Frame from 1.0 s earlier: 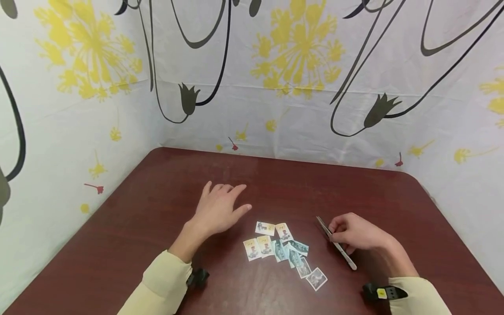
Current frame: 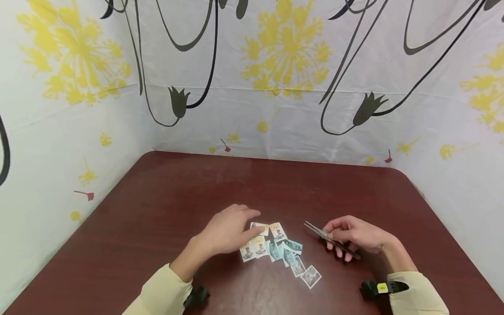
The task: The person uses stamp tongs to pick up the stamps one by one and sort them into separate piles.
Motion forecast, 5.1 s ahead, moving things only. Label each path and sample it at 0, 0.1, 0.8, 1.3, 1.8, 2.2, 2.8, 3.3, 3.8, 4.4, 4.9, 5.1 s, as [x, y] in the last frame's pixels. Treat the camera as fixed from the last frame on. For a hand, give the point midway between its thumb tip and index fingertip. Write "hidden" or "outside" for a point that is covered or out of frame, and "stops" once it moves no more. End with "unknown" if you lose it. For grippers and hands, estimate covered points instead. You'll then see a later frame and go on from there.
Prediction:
metal stamp tongs: [332, 241] [332, 242] [330, 247] [330, 251] [330, 253] [327, 255] [324, 254] [323, 254] [326, 254] [329, 250] [321, 236] [319, 233]
teal postage stamp: [293, 247] [293, 247] [293, 247] [293, 247] [293, 247] [293, 247] [292, 246] [292, 247] [294, 247] [295, 241] [290, 220] [289, 217]
left hand: [266, 223] [273, 230] [271, 239] [282, 247] [283, 249] [282, 251] [283, 252] [282, 250] [281, 246] [281, 248] stops
right hand: [331, 239] [331, 240] [330, 247] [329, 250] [332, 253] [328, 256] [325, 256] [325, 256] [327, 257] [330, 252] [320, 239] [318, 236]

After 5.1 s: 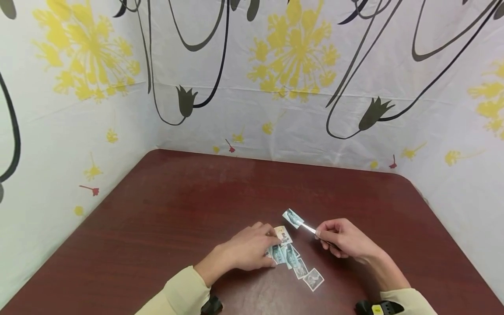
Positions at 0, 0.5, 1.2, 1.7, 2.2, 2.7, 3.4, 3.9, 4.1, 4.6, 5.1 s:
metal stamp tongs: [322, 236] [315, 232] [304, 219] [296, 208] [289, 198] [283, 194] [282, 194] [280, 191] stops
teal postage stamp: [293, 219] [287, 219] [276, 207] [270, 196] [265, 186] [261, 183] [261, 183] [259, 180] stops
right hand: [322, 239] [314, 232] [303, 219] [296, 208] [288, 197] [283, 194] [281, 193] [279, 189] [277, 189] [274, 189] [279, 190]

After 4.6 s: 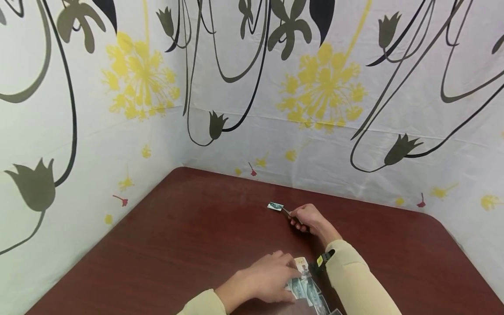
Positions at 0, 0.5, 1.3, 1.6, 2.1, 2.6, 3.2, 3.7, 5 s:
metal stamp tongs: [295, 220] [299, 220] [309, 224] [310, 226] [316, 238] [321, 248] [325, 264] [330, 280] [349, 299]
left hand: [305, 290] [305, 290] [305, 290] [305, 290] [304, 288] [298, 280] [298, 281] [297, 280] [302, 289]
right hand: [294, 217] [299, 218] [309, 221] [311, 224] [315, 235] [321, 246] [324, 263] [329, 281] [349, 300]

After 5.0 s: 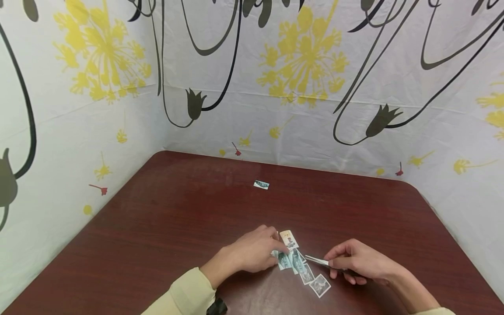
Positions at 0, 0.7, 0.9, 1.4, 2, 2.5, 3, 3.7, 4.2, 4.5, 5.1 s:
metal stamp tongs: [331, 264] [329, 266] [329, 266] [327, 267] [326, 266] [329, 264] [330, 261] [325, 245] [317, 232] [313, 227] [305, 217]
teal postage stamp: [297, 261] [297, 261] [297, 261] [297, 261] [296, 260] [299, 257] [300, 256] [296, 234] [290, 219] [287, 213] [282, 204]
right hand: [331, 265] [330, 266] [329, 266] [326, 267] [326, 267] [329, 265] [330, 264] [323, 246] [315, 232] [311, 226] [304, 217]

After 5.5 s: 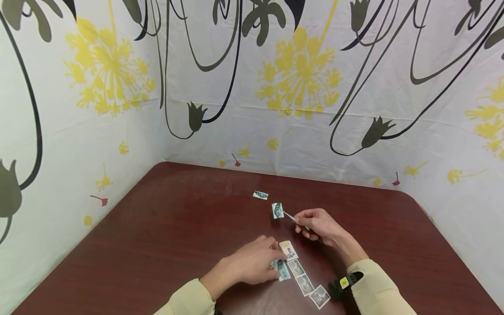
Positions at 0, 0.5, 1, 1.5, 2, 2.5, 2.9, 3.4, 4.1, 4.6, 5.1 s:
metal stamp tongs: [301, 224] [297, 220] [293, 215] [290, 212] [283, 206] [280, 204] [281, 204] [283, 205] [282, 204] [291, 208] [295, 215]
teal postage stamp: [278, 211] [274, 208] [272, 202] [270, 198] [264, 193] stops
left hand: [288, 267] [288, 267] [288, 268] [288, 267] [287, 268] [288, 268] [288, 268] [288, 268] [288, 269] [286, 264] [282, 258]
right hand: [299, 222] [294, 217] [292, 211] [289, 208] [282, 202] [279, 200] [281, 202] [284, 203] [284, 203] [292, 207] [295, 214]

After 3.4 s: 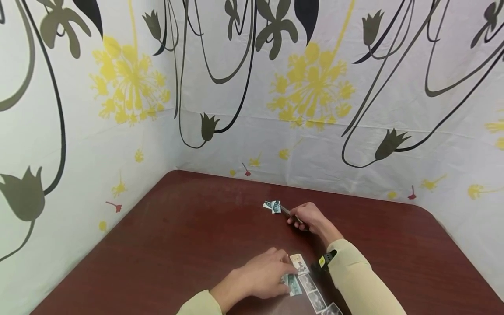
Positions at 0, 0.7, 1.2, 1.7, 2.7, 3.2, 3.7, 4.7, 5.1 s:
metal stamp tongs: [294, 217] [292, 215] [301, 220] [306, 228] [316, 250] [323, 270] [323, 275] [322, 279] [321, 279]
left hand: [298, 283] [298, 284] [297, 278] [293, 273] [291, 278] stops
right hand: [294, 215] [294, 214] [303, 219] [306, 226] [317, 249] [324, 270] [328, 277] [324, 281] [323, 281]

